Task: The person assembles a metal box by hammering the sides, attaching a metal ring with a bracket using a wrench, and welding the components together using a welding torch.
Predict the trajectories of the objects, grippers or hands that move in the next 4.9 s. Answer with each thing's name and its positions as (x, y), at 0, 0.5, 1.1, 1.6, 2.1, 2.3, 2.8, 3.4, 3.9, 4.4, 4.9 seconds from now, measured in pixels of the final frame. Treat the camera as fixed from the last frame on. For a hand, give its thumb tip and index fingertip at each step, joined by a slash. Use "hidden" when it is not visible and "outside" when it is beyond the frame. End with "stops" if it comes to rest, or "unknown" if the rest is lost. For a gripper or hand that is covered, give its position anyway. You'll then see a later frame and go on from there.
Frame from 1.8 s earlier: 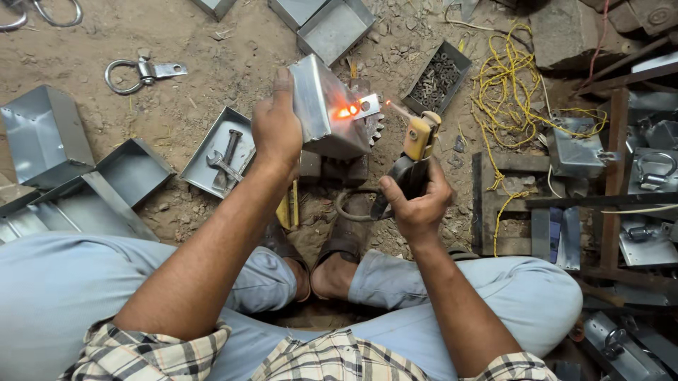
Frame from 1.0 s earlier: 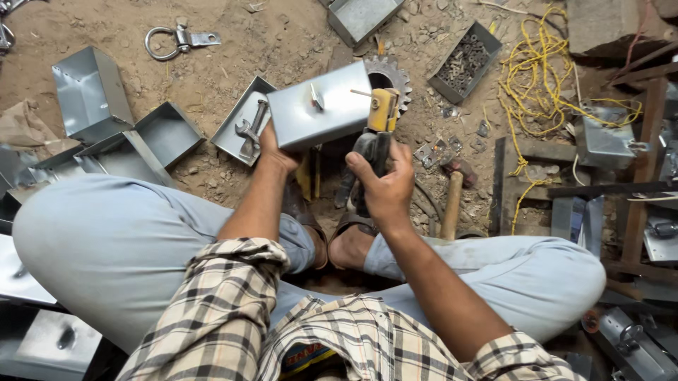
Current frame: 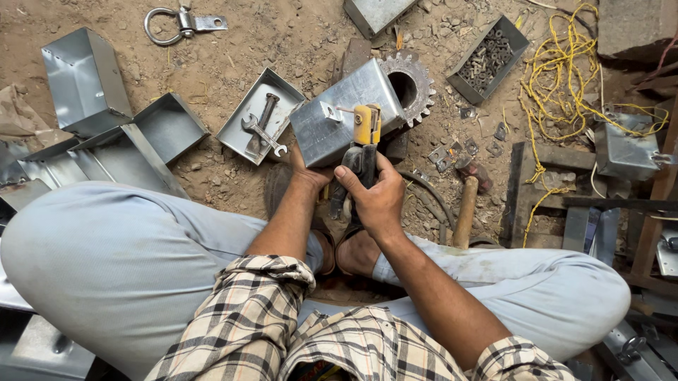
metal box with welded bracket: (345, 113) (344, 113) (343, 114) (344, 113) (344, 113) (345, 114) (343, 115) (351, 112) (364, 98) (357, 110) (355, 110)
yellow and black welding electrode holder: (362, 150) (365, 151) (361, 153) (363, 155) (368, 158) (368, 156) (363, 158) (406, 146) (431, 139) (418, 150) (413, 147)
left hand: (306, 129)/(327, 121) (305, 124)/(327, 113) (305, 126)/(327, 117) (305, 127)/(327, 117) (303, 125)/(326, 115) (306, 127)/(324, 117) (305, 124)/(327, 115) (310, 123)/(334, 112) (303, 112)/(327, 113) (294, 102)/(320, 103) (297, 100)/(322, 106)
right hand: (338, 169)/(351, 161) (342, 169)/(355, 160) (339, 173)/(351, 160) (341, 174)/(354, 163) (346, 175)/(361, 159) (345, 174)/(359, 161) (340, 176)/(352, 161) (381, 167)/(391, 156) (410, 154)/(418, 149) (391, 165)/(418, 149) (386, 163)/(410, 146)

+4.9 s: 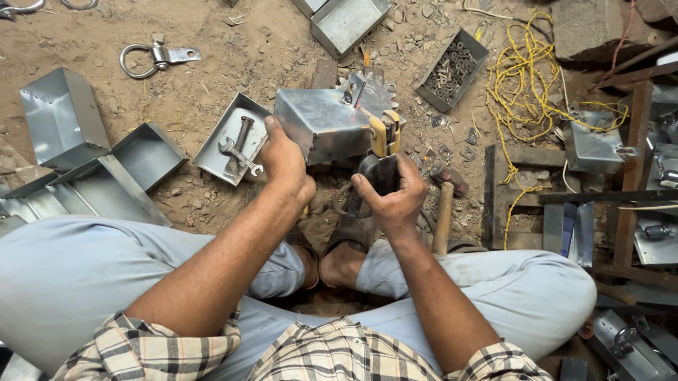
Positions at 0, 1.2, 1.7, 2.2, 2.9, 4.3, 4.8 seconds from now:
metal box with welded bracket: (326, 124) (323, 121) (322, 124) (324, 125) (321, 124) (337, 109) (342, 98)
yellow and black welding electrode holder: (381, 159) (390, 158) (384, 158) (379, 155) (377, 157) (455, 145) (395, 150)
left hand: (267, 118)/(294, 122) (265, 119)/(281, 121) (261, 119)/(286, 120) (265, 122)/(291, 123) (267, 120)/(293, 121) (264, 85)/(301, 101) (298, 88)/(293, 115)
right hand: (355, 176)/(379, 157) (363, 176)/(383, 169) (359, 177)/(376, 169) (352, 173)/(371, 160) (352, 177)/(376, 158) (430, 156)/(437, 152) (374, 168)/(387, 159)

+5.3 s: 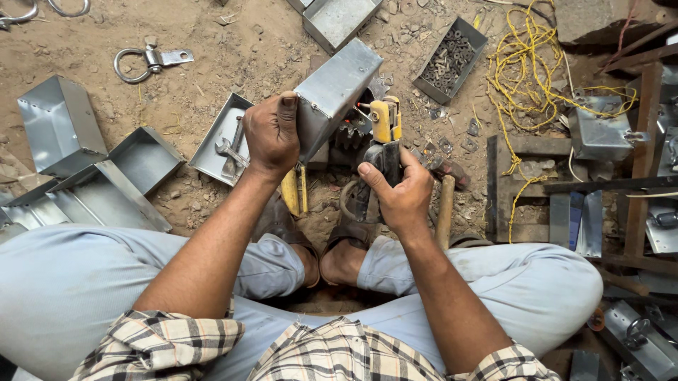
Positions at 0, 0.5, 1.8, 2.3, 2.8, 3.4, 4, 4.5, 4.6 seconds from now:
metal box with welded bracket: (336, 97) (337, 96) (334, 97) (328, 93) (334, 91) (336, 90) (347, 93) (353, 95) (353, 95)
yellow and black welding electrode holder: (383, 146) (388, 146) (385, 147) (378, 145) (398, 141) (399, 140) (426, 139) (410, 142) (400, 139)
left hand: (289, 96)/(287, 127) (291, 95)/(289, 120) (287, 95)/(292, 122) (281, 92)/(289, 115) (287, 90)/(287, 116) (286, 88)/(287, 118) (282, 65)/(307, 78) (292, 85)/(279, 77) (339, 146)/(326, 135)
right hand: (362, 165)/(375, 159) (367, 163)/(378, 156) (359, 168)/(371, 163) (360, 167)/(373, 154) (377, 159)/(386, 150) (377, 159)/(387, 151) (401, 152)/(412, 151) (391, 154)/(398, 151) (380, 152)/(387, 148)

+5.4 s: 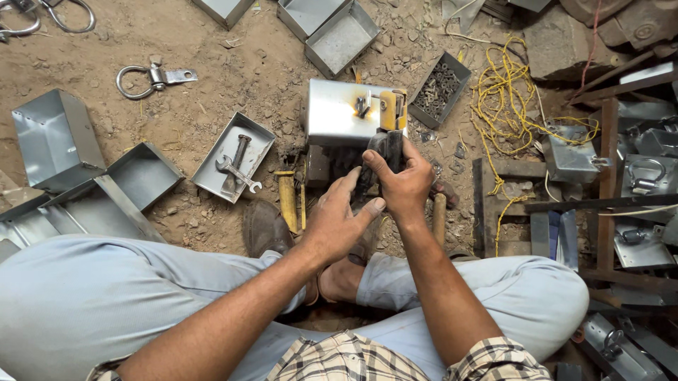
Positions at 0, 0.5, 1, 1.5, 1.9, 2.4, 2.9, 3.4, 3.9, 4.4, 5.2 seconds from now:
yellow and black welding electrode holder: (389, 137) (388, 135) (386, 134) (400, 154) (397, 165) (419, 173) (424, 172) (409, 176) stops
left hand: (381, 203)/(356, 167) (379, 205)/(353, 169) (379, 203)/(355, 164) (382, 211)/(366, 178) (375, 217)/(366, 202) (389, 225)/(385, 210) (374, 262)/(379, 251) (378, 277)/(374, 262) stops
right hand: (365, 152)/(378, 142) (364, 153)/(377, 144) (367, 152)/(380, 139) (376, 171)/(388, 164) (374, 183)/(385, 175) (383, 201)/(405, 181) (415, 171)/(411, 177) (398, 188)/(413, 192) (403, 189)/(417, 192) stops

